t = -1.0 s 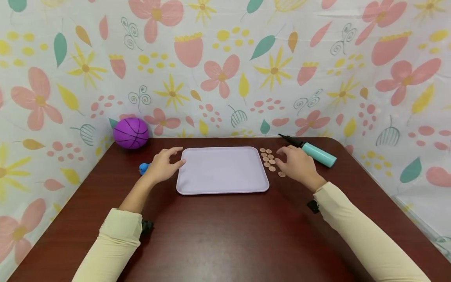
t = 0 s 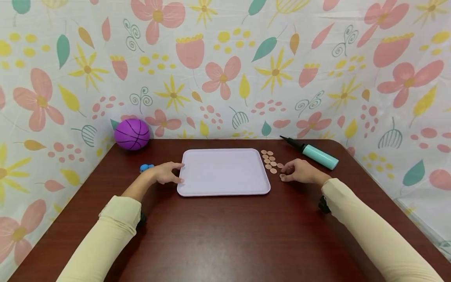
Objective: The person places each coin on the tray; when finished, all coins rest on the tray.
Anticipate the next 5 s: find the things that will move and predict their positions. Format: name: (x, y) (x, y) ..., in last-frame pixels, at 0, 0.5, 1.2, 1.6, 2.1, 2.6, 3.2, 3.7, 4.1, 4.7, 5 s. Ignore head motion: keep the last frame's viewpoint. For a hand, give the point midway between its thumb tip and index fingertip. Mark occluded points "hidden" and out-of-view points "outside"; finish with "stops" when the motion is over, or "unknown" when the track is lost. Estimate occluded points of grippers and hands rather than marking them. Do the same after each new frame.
copper coin: (283, 176) (284, 176) (287, 176) (285, 176) (275, 169) (259, 163) (242, 158) (228, 159) (220, 159) (205, 158) (200, 159)
right hand: (288, 175) (289, 176) (294, 178) (292, 178) (283, 169) (265, 164) (249, 160) (236, 161) (227, 160) (213, 159) (208, 160)

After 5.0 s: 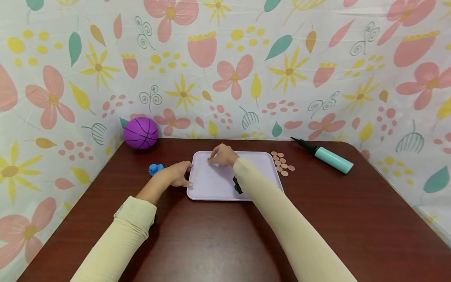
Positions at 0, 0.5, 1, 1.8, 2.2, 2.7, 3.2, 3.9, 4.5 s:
right hand: (217, 161) (213, 161) (212, 160) (213, 160) (216, 160) (225, 159) (244, 161) (288, 165) (291, 171)

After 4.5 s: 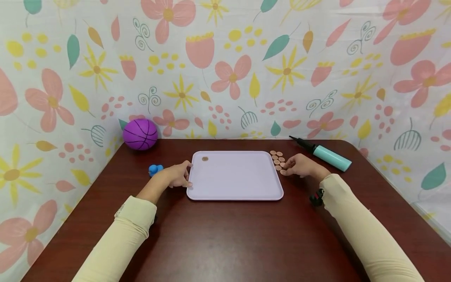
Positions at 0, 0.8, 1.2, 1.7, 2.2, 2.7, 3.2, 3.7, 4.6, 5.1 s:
copper coin: (283, 172) (282, 172) (283, 171) (283, 170) (283, 172) (282, 171) (278, 166) (267, 159) (244, 155) (235, 156)
right hand: (290, 170) (290, 171) (289, 171) (291, 171) (291, 173) (290, 172) (286, 164) (274, 159) (251, 156) (241, 157)

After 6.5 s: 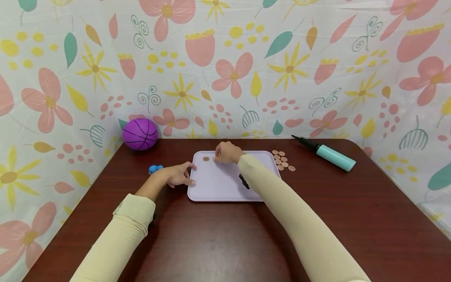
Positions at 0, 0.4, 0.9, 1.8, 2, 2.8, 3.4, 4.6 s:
right hand: (223, 159) (222, 158) (222, 160) (263, 160) (278, 161) (298, 167) stops

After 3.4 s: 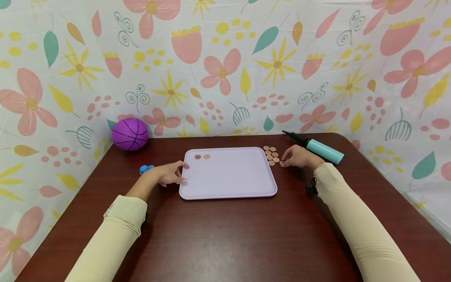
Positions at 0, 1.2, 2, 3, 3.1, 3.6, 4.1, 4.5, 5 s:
copper coin: (283, 163) (283, 163) (275, 158) (243, 158) (241, 158) (235, 158) (230, 158) (225, 158) (222, 157)
right hand: (289, 163) (290, 164) (282, 157) (250, 158) (249, 158) (243, 158) (237, 158) (232, 158) (229, 157)

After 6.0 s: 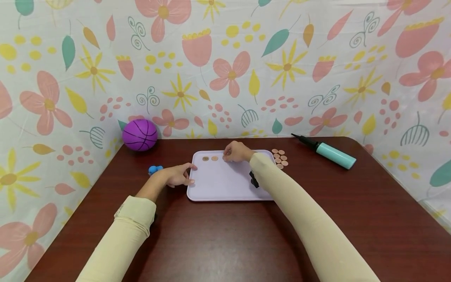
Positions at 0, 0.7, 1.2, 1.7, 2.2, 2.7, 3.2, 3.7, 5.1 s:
right hand: (231, 158) (231, 158) (235, 158) (253, 152) (276, 153) (285, 158) (291, 163) (293, 163) (297, 164)

